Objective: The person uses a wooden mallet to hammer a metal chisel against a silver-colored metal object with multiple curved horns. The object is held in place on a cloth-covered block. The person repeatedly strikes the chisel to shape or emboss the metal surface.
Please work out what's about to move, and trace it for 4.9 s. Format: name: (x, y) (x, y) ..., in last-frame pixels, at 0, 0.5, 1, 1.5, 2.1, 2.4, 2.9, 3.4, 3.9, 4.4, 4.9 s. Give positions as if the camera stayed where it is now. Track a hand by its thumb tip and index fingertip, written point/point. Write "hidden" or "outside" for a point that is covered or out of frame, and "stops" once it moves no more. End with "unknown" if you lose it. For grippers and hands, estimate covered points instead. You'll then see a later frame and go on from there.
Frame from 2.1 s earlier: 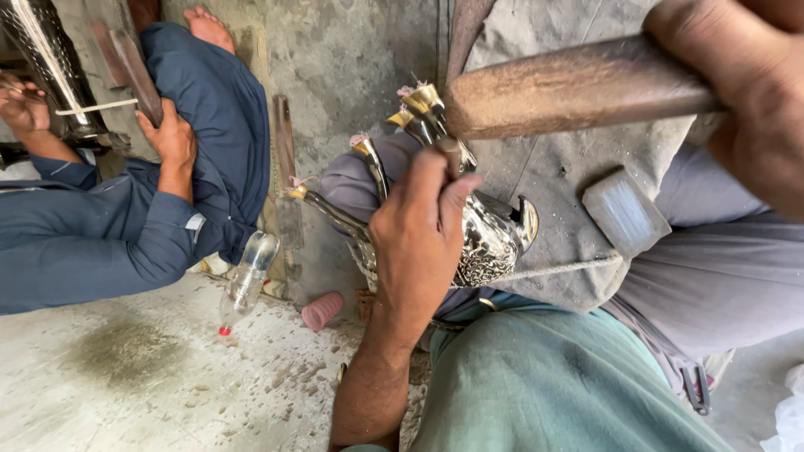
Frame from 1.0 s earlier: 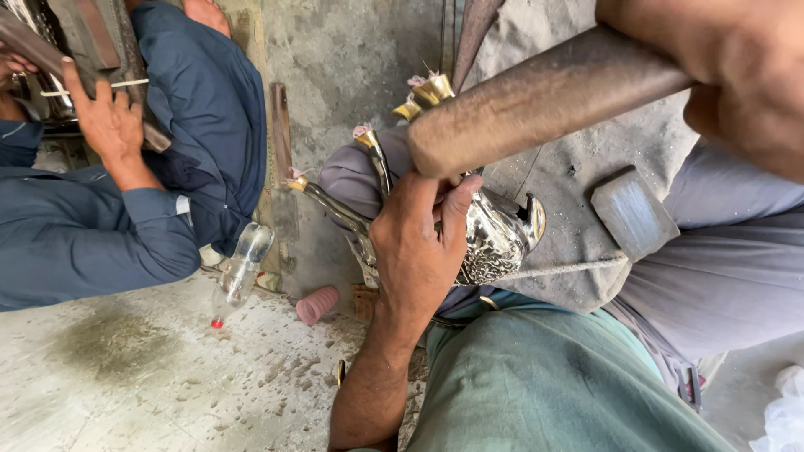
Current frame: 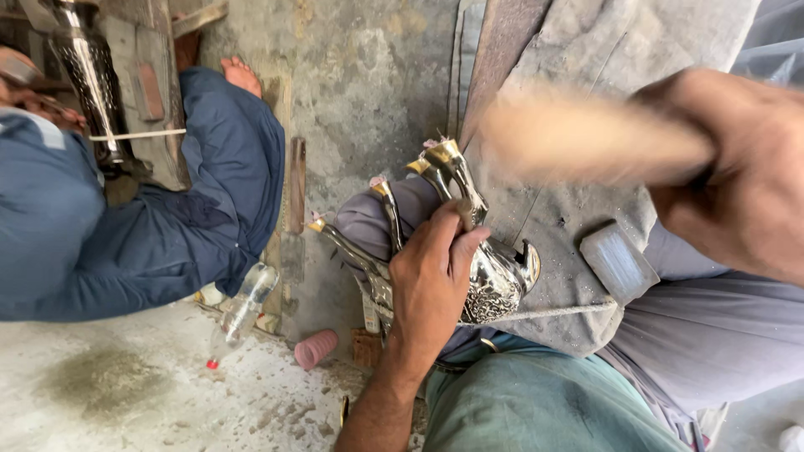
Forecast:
wooden mallet: (603, 138) (552, 103) (566, 129) (552, 160) (575, 158) (626, 159) (591, 124) (565, 127) (574, 144) (596, 102) (587, 172)
metal chisel: (465, 216) (453, 219) (454, 214) (459, 220) (464, 216) (450, 203) (456, 210) (458, 206) (462, 206) (465, 207) (470, 220)
right hand: (654, 174)/(628, 122) (628, 158)/(600, 91) (664, 149)/(611, 109) (648, 162)/(619, 105) (664, 166)/(631, 110) (715, 173)/(671, 128) (691, 140)/(648, 71) (689, 128)/(617, 82) (670, 140)/(630, 72) (679, 144)/(635, 88) (696, 166)/(646, 116)

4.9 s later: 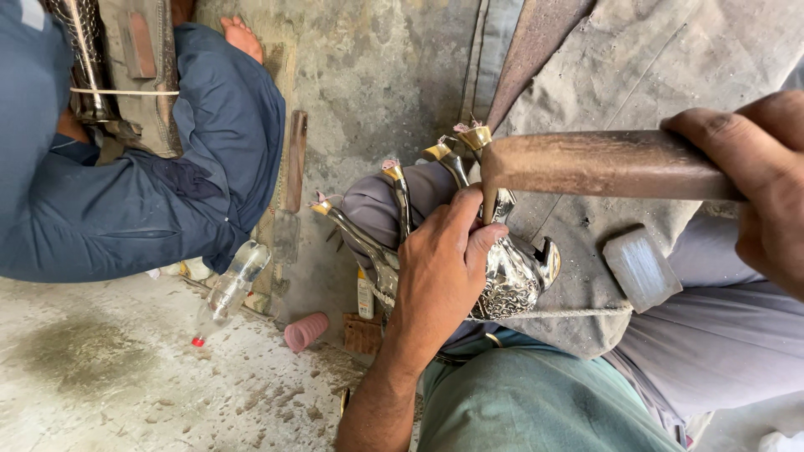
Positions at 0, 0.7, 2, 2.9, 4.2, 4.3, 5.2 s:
wooden mallet: (616, 164) (621, 130) (613, 165) (616, 192) (509, 184) (540, 196) (548, 194)
metal chisel: (487, 206) (485, 197) (492, 207) (451, 233) (456, 229) stops
left hand: (503, 223)/(483, 194) (501, 223)/(479, 198) (502, 232)/(488, 197) (486, 239)/(458, 220) (482, 237)/(464, 217) (483, 235)/(466, 222) (483, 237)/(470, 226)
right hand: (733, 167)/(692, 110) (728, 167)/(687, 105) (747, 186)/(692, 128) (748, 228)/(702, 148) (655, 184)/(608, 132) (659, 188)/(608, 123) (673, 201)/(641, 150)

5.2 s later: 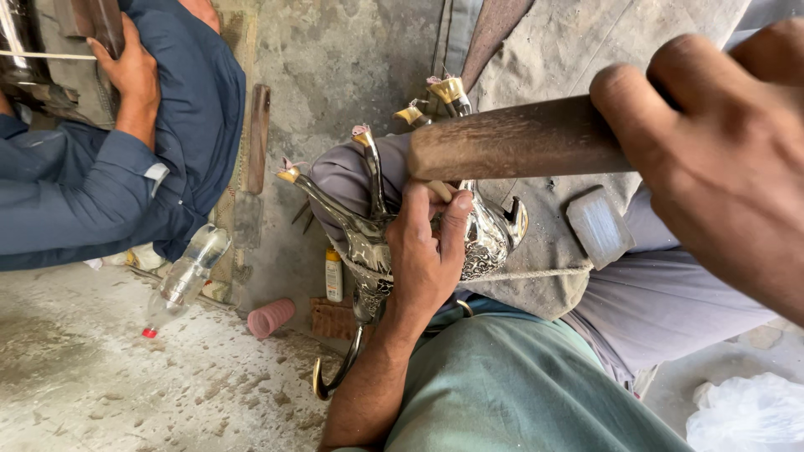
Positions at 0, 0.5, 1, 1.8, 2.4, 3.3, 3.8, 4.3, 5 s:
wooden mallet: (534, 138) (505, 150) (549, 143) (482, 159) (510, 170) (514, 164) (486, 194) (513, 158) (478, 193)
metal chisel: (441, 192) (435, 199) (430, 206) (427, 217) (443, 226) (444, 221) (444, 214) (443, 207) (410, 243)
left hand: (466, 197)/(451, 189) (466, 204)/(448, 196) (453, 204)/(430, 194) (455, 212)/(430, 201) (466, 207)/(451, 213) (469, 207)/(462, 222) (468, 204)/(460, 200) (465, 205)/(464, 198) (446, 222)/(450, 226)
right hand: (649, 136)/(622, 85) (652, 149)/(621, 66) (695, 143)/(648, 45) (593, 115)/(544, 87) (611, 142)/(583, 98) (620, 150)/(593, 98) (606, 152)/(597, 111) (620, 150)/(595, 102) (584, 171)/(542, 109)

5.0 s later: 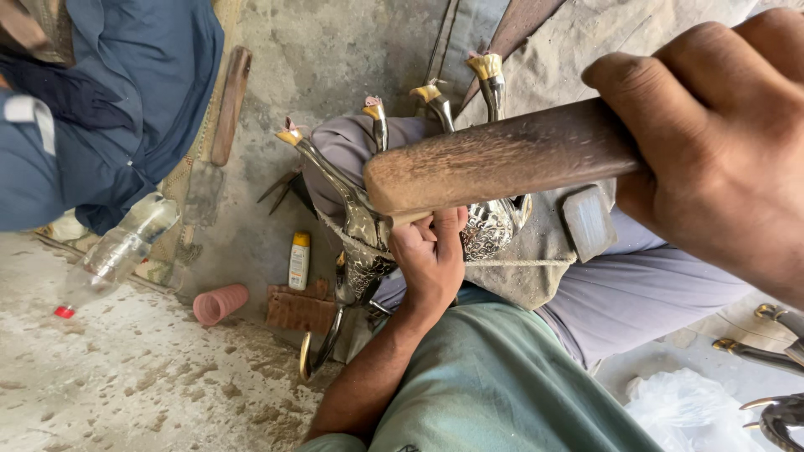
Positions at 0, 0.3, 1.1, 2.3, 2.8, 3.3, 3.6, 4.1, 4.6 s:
wooden mallet: (515, 157) (463, 202) (564, 208) (664, 236) (722, 184) (673, 196) (608, 213) (655, 217) (598, 224)
metal chisel: (412, 217) hidden hidden (503, 167) (525, 179) (529, 180) (530, 181) (535, 182) (527, 190)
left hand: (453, 198)/(453, 203) (455, 208)/(453, 216) (465, 207)/(449, 201) (503, 201)/(506, 162) (510, 206)/(523, 169) (516, 207)/(526, 172) (517, 206)/(529, 172) stops
right hand: (618, 142)/(605, 70) (564, 163)/(541, 103) (646, 175)/(661, 165) (615, 296)/(645, 269) (635, 251)/(690, 213) (641, 264)/(677, 214) (652, 265)/(690, 216) (643, 272)/(669, 226) (644, 265)/(652, 223)

